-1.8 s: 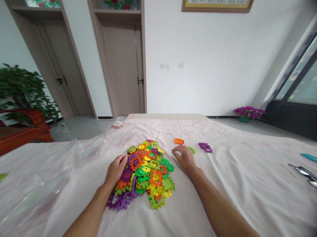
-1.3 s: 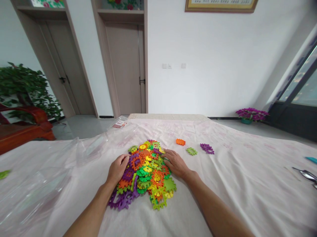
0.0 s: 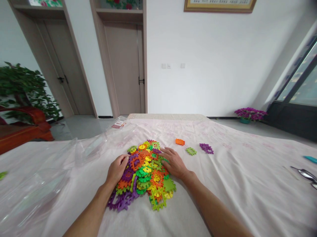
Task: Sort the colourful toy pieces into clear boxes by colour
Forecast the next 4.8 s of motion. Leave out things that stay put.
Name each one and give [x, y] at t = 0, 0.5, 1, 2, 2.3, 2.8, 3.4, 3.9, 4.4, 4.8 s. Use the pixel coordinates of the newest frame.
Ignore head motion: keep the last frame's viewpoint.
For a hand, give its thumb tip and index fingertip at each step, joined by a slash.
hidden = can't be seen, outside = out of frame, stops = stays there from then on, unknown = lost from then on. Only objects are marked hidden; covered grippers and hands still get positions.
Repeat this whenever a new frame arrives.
purple square frame piece: [157, 152] [163, 145] [201, 142] stops
orange square frame piece: hidden hidden hidden [155, 157] [155, 157] [156, 158] [177, 144] [174, 145] stops
right hand: [163, 161]/[158, 155] [170, 153]/[165, 148] [204, 149]/[202, 143] [187, 150]/[184, 148] [168, 157]/[164, 152] [159, 164]/[157, 161] [177, 149]/[176, 149] [180, 150]/[177, 147] [170, 159]/[165, 156] [168, 163]/[162, 160]

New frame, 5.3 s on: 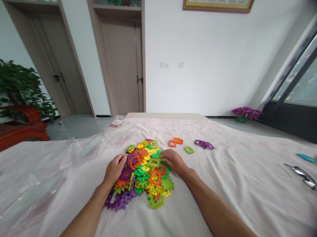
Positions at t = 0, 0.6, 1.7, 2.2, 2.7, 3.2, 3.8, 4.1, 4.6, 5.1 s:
lime green square piece: [161, 159] [174, 147] hidden [190, 148] stops
small green gear: [166, 163] [166, 163] [166, 163] [166, 163] [166, 163] [165, 161] [183, 158] [183, 158] hidden hidden
right hand: [162, 160]/[160, 160] [179, 144]/[177, 148] [180, 149]/[178, 145] [173, 147]/[172, 144] [167, 156]/[165, 156] [168, 164]/[167, 160] [184, 153]/[184, 154] [186, 154]/[186, 157] [176, 158]/[173, 155] [166, 160]/[165, 157]

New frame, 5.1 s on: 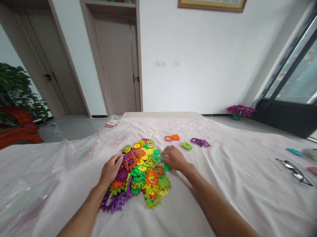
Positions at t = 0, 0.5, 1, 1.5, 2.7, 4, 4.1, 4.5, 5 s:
small green gear: [159, 159] [164, 155] [180, 158] hidden hidden hidden hidden hidden hidden
small green gear: [167, 167] [167, 167] [167, 167] [167, 166] hidden [180, 158] stops
orange toothed frame piece: [160, 170] [160, 170] [160, 170] [160, 170] [160, 170] [174, 138] [171, 141] stops
right hand: [163, 159]/[162, 156] [168, 153]/[166, 154] [180, 153]/[177, 153] [170, 172]/[166, 164] [169, 167]/[165, 161] [177, 146]/[180, 139] [177, 146]/[179, 139] [164, 154]/[162, 151] [159, 160]/[158, 159]

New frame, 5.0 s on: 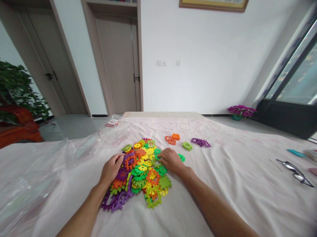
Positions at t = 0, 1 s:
small green gear: [158, 157] [176, 151]
right hand: [159, 160]/[158, 159] [173, 151]/[170, 152]

